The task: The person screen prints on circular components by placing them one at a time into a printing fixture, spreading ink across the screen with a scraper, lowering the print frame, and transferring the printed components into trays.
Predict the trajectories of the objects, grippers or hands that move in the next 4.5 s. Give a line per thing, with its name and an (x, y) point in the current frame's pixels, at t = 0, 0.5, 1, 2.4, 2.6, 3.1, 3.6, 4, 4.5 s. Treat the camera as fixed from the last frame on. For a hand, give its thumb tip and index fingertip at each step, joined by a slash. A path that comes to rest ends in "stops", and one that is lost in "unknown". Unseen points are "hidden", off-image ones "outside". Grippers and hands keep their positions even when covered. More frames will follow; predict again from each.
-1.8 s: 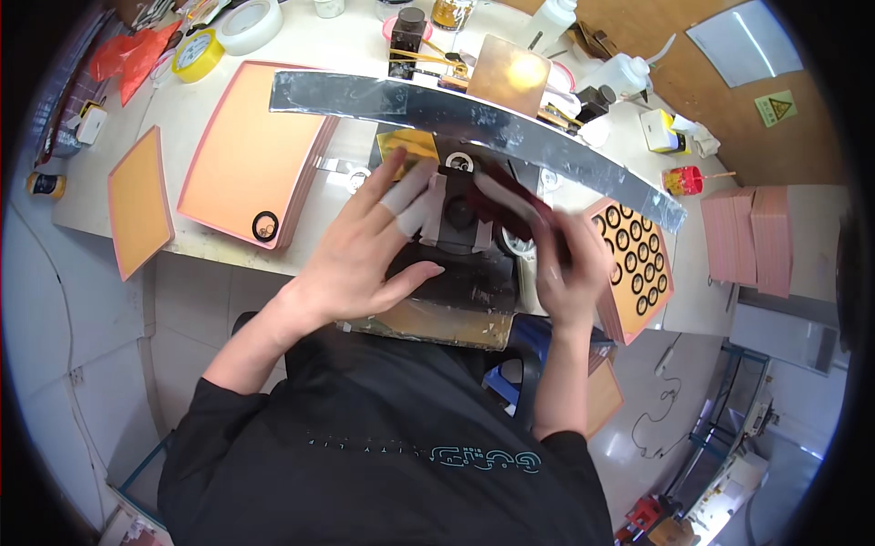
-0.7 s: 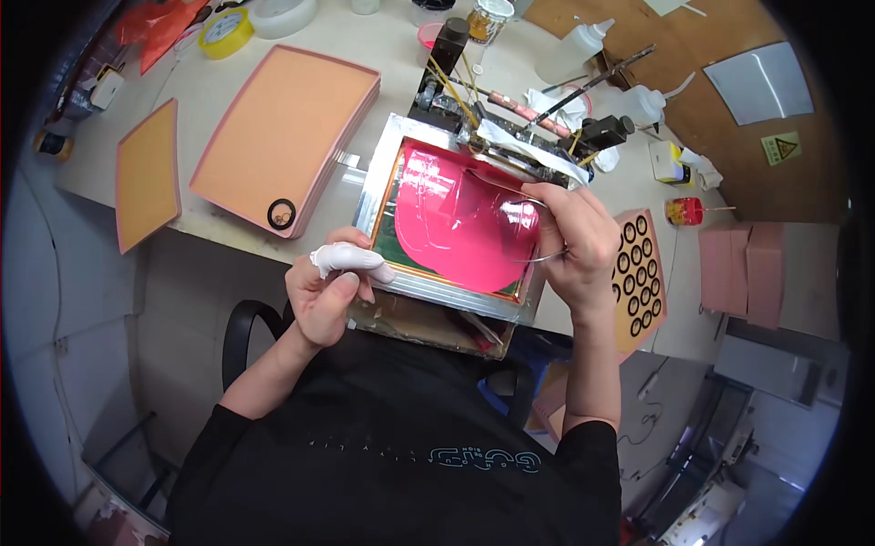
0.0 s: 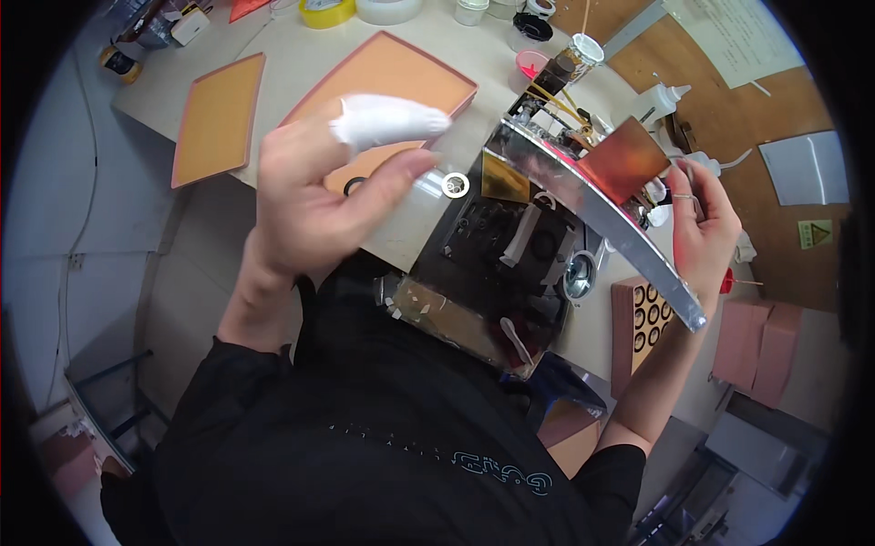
red brush with white handle: (513, 341) (513, 341) (513, 341) (513, 334) (552, 320) (498, 307) hidden hidden hidden
black ring: (543, 246) (543, 246) (559, 247) (639, 289) stops
black ring: (355, 187) (357, 184) (332, 156) (539, 243) stops
thin bent metal pick: (686, 198) (578, 239) hidden (510, 392) (508, 387) (503, 370) hidden hidden hidden
left hand: (386, 183)/(411, 146) (347, 200)/(356, 181) (326, 163)/(335, 134) (509, 271)/(533, 253) (499, 277)/(526, 251) (418, 284)/(449, 196) unknown
right hand: (668, 189)/(672, 168) (561, 277)/(582, 242) (568, 277)/(581, 248) (516, 360)/(521, 348) (554, 346)/(559, 335) (516, 324)/(515, 313) (550, 349)/(560, 335) (540, 353)/(548, 339) (501, 349)/(511, 336)

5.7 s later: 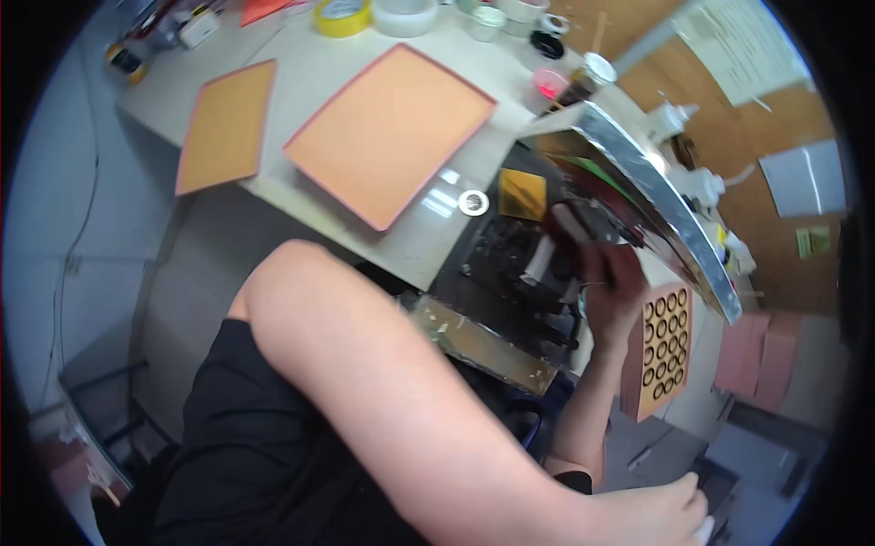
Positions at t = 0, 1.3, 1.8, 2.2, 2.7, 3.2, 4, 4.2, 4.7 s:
aluminium screen printing frame: (643, 198) (643, 198) (643, 198) (534, 255) (537, 253) (634, 208) stops
square metal scraper: (646, 164) (646, 164) (646, 164) (646, 164) (579, 280) (638, 166) stops
red brush with white handle: (571, 235) (480, 353) stops
black ring: (555, 261) (555, 261) (555, 261) (555, 261) (555, 261) (555, 261) (555, 261) (558, 261) (654, 405)
pink tray with orange liner: (390, 134) (390, 134) (390, 134) (390, 134) (390, 134) (390, 134) (378, 131) (381, 127) (266, 175)
thin bent metal pick: hidden (603, 362) (622, 362) (634, 280) (583, 363) (697, 218) hidden hidden hidden
left hand: outside/(653, 532) (511, 297)/(529, 259) (497, 300)/(542, 220) (406, 292)/(457, 239) (412, 303)/(456, 278) (340, 106)/(352, 38) (299, 113)/(299, 112) (295, 105)/(297, 105) (198, 154)/(213, 146)
right hand: (582, 265)/(579, 257) (604, 346)/(604, 347) (625, 340)/(623, 340) (644, 240)/(659, 217) (603, 314)/(596, 291) (688, 208)/(693, 192) (565, 291)/(575, 254) (569, 289)/(578, 257) (638, 407)/(653, 401)

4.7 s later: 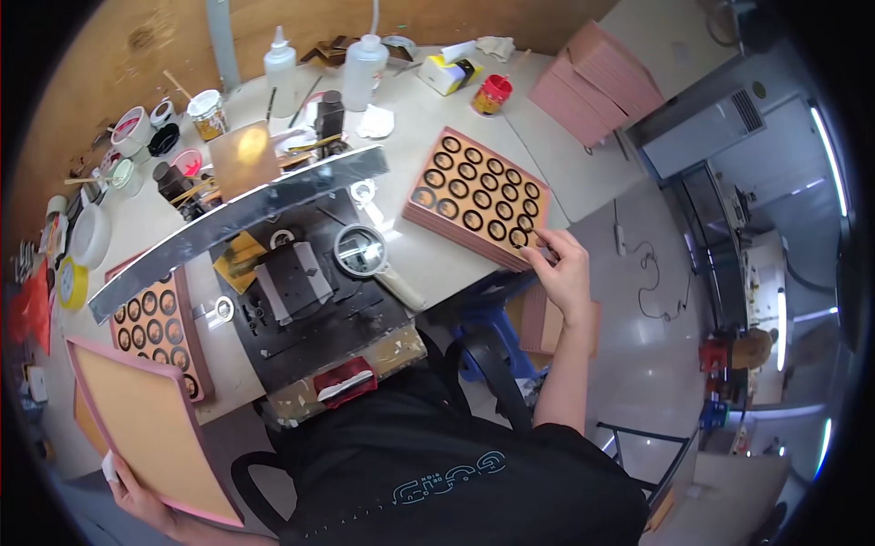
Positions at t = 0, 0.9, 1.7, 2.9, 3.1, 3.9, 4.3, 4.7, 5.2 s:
aluminium screen printing frame: (243, 212) (243, 212) (243, 212) (243, 212) (243, 212) (243, 212) (243, 212) (243, 212) (254, 281)
red brush with white handle: (346, 384) (346, 384) (346, 384) (346, 384) (346, 384) (346, 384) (346, 383) (268, 248) (356, 365)
black ring: hidden (95, 316) hidden (171, 330) (190, 322) (285, 288) (292, 280) stops
pink tray with orange liner: (148, 426) (427, 345) (505, 194) (476, 189) (462, 196) stops
thin bent metal pick: hidden hidden hidden hidden (531, 254) (470, 262) (419, 400) (394, 361) (359, 304)
left hand: (114, 458)/(114, 444) (298, 363)/(289, 342) (122, 301)/(120, 292) (171, 342)/(165, 326) (274, 287)/(270, 264) (305, 315)/(300, 290) (305, 337)/(300, 295) (256, 423)/(205, 372) (173, 417)/(140, 349)
right hand: (529, 254)/(537, 234) (512, 297)/(512, 292) (564, 217)/(565, 232) (552, 224)/(555, 235) (525, 241)/(523, 242) (456, 249)/(457, 251) (386, 381)/(374, 374) (312, 253)/(302, 248) (420, 263)/(414, 244)

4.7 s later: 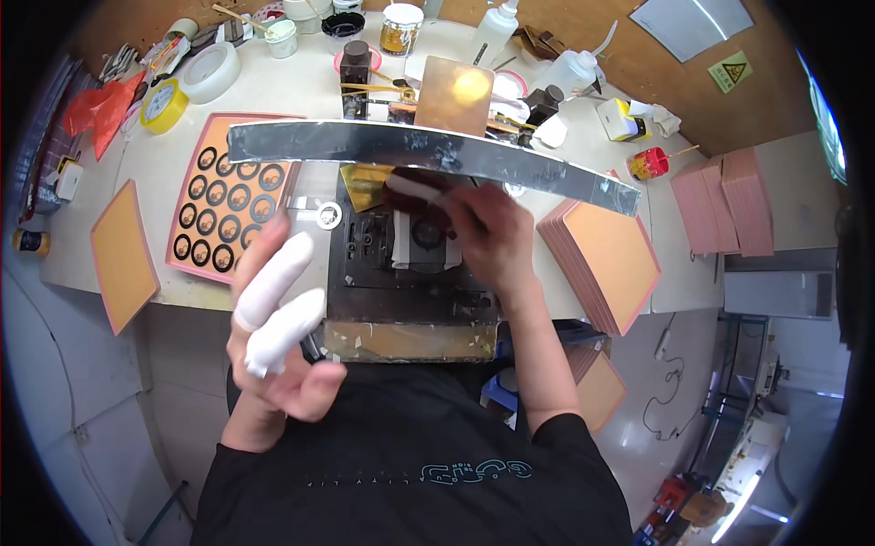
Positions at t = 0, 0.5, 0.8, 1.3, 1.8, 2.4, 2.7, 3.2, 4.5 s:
aluminium screen printing frame: (437, 149) (421, 230) (407, 240) (413, 236) (414, 234) (424, 211) (430, 157) stops
square metal scraper: (454, 96) (454, 96) (432, 180) (429, 272) (426, 272) (467, 136) (452, 105) stops
red brush with white handle: (418, 192) (433, 341) stops
thin bent metal pick: (469, 356) (480, 293) (487, 239) (497, 352) (525, 317) hidden hidden hidden (553, 269)
left hand: (340, 365)/(316, 288) (238, 314)/(238, 222) (302, 324)/(324, 294) (307, 334)/(326, 303) (305, 343)/(328, 306) (224, 250)/(218, 201) (222, 143)/(223, 128) (226, 146)/(233, 129) (411, 237)/(426, 215)
right hand: (455, 221)/(449, 211) (542, 284)/(549, 267) (488, 190)/(475, 166) (495, 280)/(471, 265) (495, 257)/(467, 246) (513, 132)/(503, 116) (554, 172)/(566, 150) (452, 252)/(446, 214) (534, 255)/(551, 240)

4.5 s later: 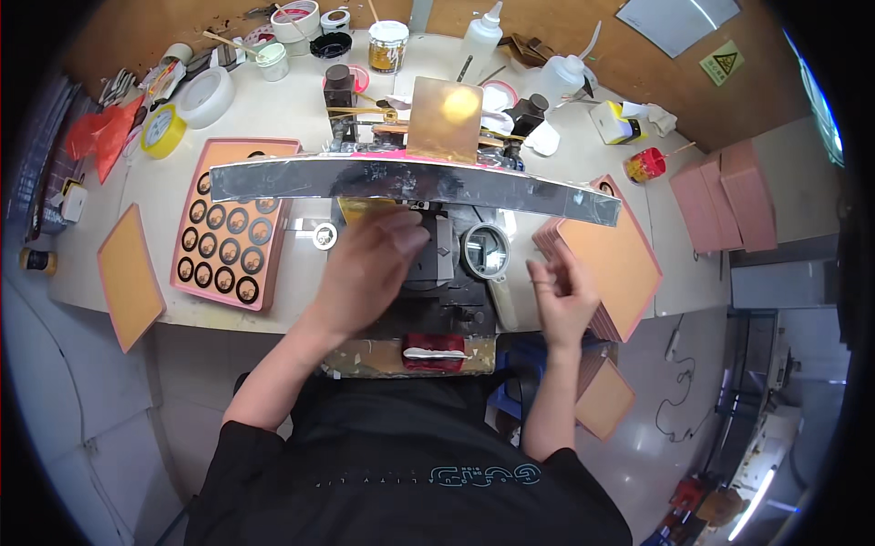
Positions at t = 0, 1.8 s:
left hand: (410, 252)/(424, 230) (428, 306)/(418, 271)
right hand: (536, 266)/(553, 250) (546, 283)/(546, 284)

